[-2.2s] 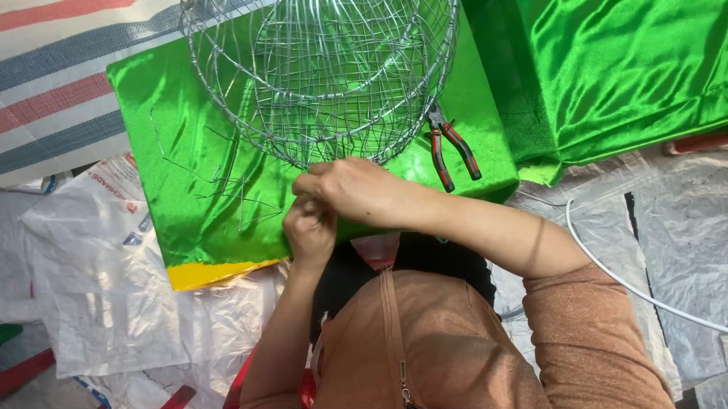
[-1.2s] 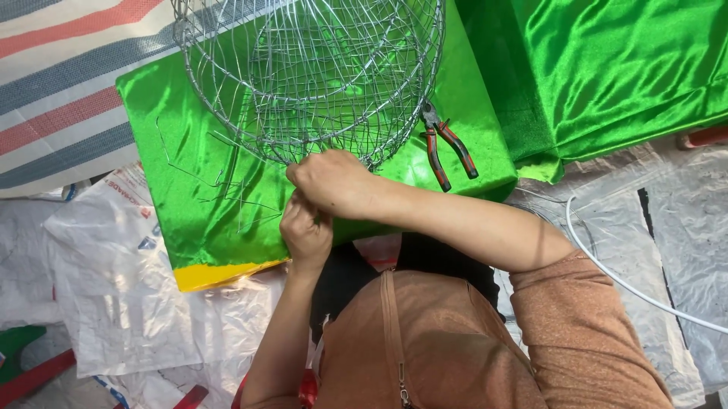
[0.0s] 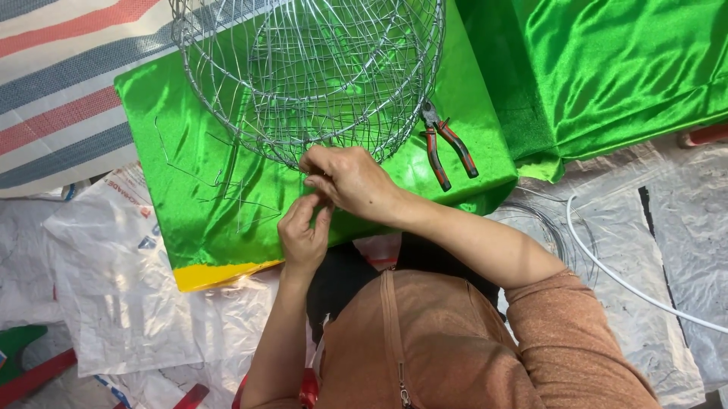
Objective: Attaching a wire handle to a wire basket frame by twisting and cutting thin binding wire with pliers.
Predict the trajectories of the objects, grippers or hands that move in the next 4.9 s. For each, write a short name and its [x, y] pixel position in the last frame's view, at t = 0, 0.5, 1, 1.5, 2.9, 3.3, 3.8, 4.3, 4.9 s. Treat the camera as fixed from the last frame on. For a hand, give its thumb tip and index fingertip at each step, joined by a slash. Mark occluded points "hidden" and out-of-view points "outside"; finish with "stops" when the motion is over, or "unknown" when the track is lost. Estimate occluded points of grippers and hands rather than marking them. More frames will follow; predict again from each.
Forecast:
thin binding wire piece: [298, 170] [319, 177] [332, 186] [345, 263] [349, 255] [277, 174] [249, 166] [326, 177] [335, 219]
looped wire handle: hidden hidden [346, 196] [344, 189] [341, 186] [340, 187] [338, 189] [337, 192] [341, 177]
left hand: [327, 203]/[329, 197] [325, 203]/[331, 196] [330, 202]/[333, 192] [318, 196]/[316, 183] [322, 195]/[307, 173] [321, 201]/[308, 198] [319, 206]/[308, 206] [320, 200]/[321, 182] [317, 189]/[324, 176]
right hand: [305, 180]/[309, 175] [320, 180]/[320, 171] [329, 176]/[329, 167] [331, 245]/[334, 242] [336, 242]/[327, 236] [282, 190]/[287, 181] [272, 192]/[271, 181] [338, 176]/[326, 173] [342, 237]/[332, 223]

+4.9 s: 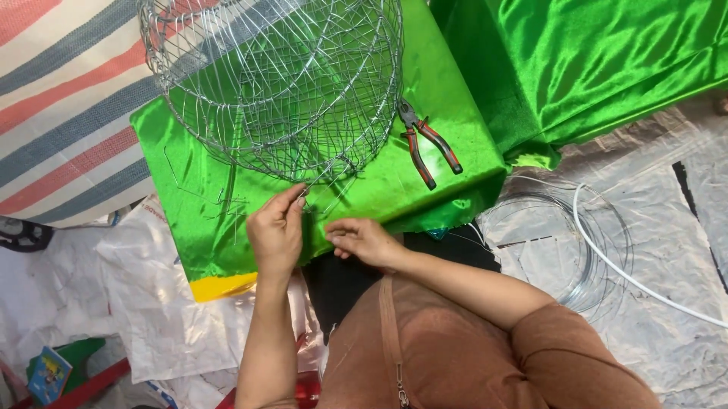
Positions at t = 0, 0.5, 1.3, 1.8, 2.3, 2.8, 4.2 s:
thin binding wire piece: [322, 225] [307, 223] [300, 248] [300, 258] [300, 259] [323, 246] [347, 234]
looped wire handle: [318, 185] [320, 193] [341, 205] [347, 205] [342, 200] [335, 201] [329, 199]
left hand: [296, 199]/[301, 186] [309, 209]/[306, 192] [281, 230]/[295, 208] [331, 229]/[342, 203] [342, 222]/[334, 208] [323, 217]/[323, 209] [322, 217]/[324, 214]
right hand: [334, 241]/[325, 229] [288, 241]/[287, 226] [276, 251]/[271, 256] [292, 261]/[284, 271] [294, 256]/[284, 268] [323, 271]/[306, 259] [354, 240]/[336, 236]

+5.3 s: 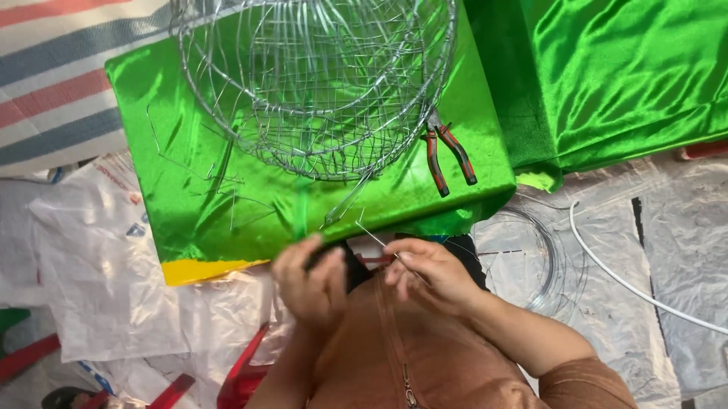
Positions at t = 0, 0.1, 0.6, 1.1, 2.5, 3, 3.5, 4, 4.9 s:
thin binding wire piece: [384, 244] [372, 263] [361, 235] [324, 202] [354, 201] [376, 204] [356, 212] [346, 211] [344, 214]
looped wire handle: [345, 200] [345, 200] [341, 194] [325, 183] [328, 188] [337, 190] stops
left hand: [341, 259]/[339, 253] [376, 293]/[375, 273] [330, 206]/[329, 197] [304, 182]/[304, 174] [309, 202]/[308, 187] [322, 213]/[320, 197] [326, 211]/[326, 203] [326, 211]/[327, 205] [330, 214]/[313, 194]
right hand: [404, 256]/[384, 247] [412, 249]/[379, 263] [363, 243]/[359, 242] [321, 199]/[316, 194] [359, 197]/[352, 182] [371, 203]/[370, 198] [366, 210]/[374, 209] [352, 214]/[356, 214] [347, 219]/[351, 220]

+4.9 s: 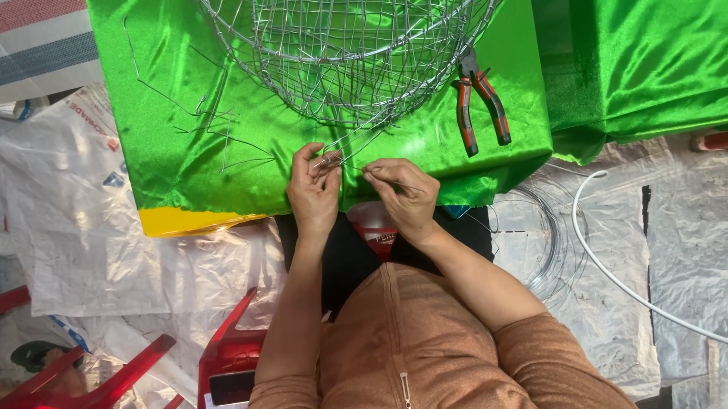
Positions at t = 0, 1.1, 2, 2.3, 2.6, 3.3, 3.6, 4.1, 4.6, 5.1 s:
red and black pliers: [478, 93] [478, 93] [499, 168] [408, 192] [395, 172] [386, 162] [386, 165] [391, 167] [394, 173] [399, 180]
thin binding wire piece: [357, 169] [357, 205] [342, 221] [346, 217] [353, 213] [361, 211] [340, 234] hidden hidden hidden
left hand: [338, 170]/[321, 144] [356, 175]/[359, 169] [346, 187]/[347, 185] [344, 185]/[347, 182] [352, 178]/[353, 174] [354, 182]/[359, 179] [346, 186]/[339, 173] [348, 181]/[320, 159] [352, 178]/[342, 169] [349, 167]/[337, 174]
right hand: [362, 173]/[368, 175] [406, 160]/[411, 153] [494, 187]/[496, 187] [416, 226]/[409, 214] [408, 201]/[404, 192] [397, 187]/[403, 180] [404, 190]/[399, 180] [408, 191]/[403, 183] [408, 197]/[404, 189] [412, 205]/[419, 194]

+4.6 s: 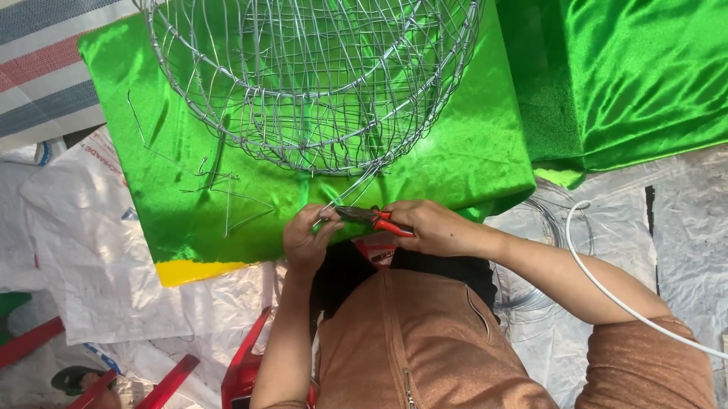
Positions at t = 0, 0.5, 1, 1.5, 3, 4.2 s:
red and black pliers: [381, 220] [386, 226] [394, 239] [375, 258] [393, 238] [376, 245]
left hand: [344, 223]/[333, 216] [340, 214]/[328, 221] [335, 211]/[328, 206] stops
right hand: [395, 242]/[392, 233] [401, 248]/[406, 237] [403, 273]/[397, 257] [382, 283]/[360, 264] [415, 261]/[396, 258] [395, 266]/[379, 261]

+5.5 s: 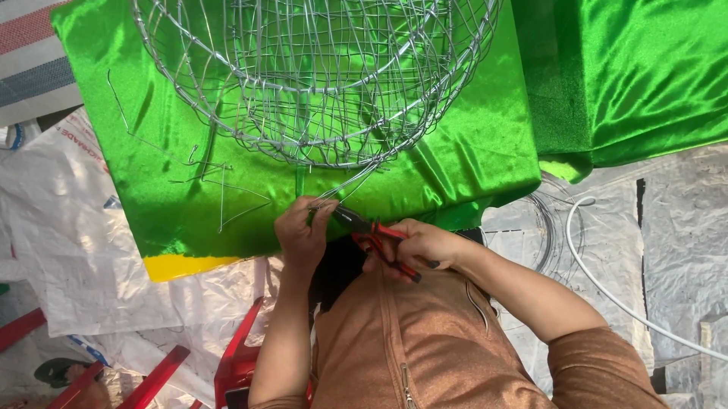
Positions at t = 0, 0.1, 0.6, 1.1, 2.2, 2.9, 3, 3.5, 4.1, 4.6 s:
red and black pliers: [380, 239] [378, 239] [373, 235] [366, 232] [371, 249] [374, 248] [374, 246] [377, 248] [436, 172] [436, 168]
right hand: [398, 260]/[393, 258] [394, 260]/[389, 260] [401, 255]/[397, 249] [389, 246]/[386, 245] [386, 275]/[352, 256] [388, 275]/[357, 256] [387, 273]/[354, 255] [390, 278]/[361, 261] [450, 182]/[460, 180] [348, 202]/[345, 197]

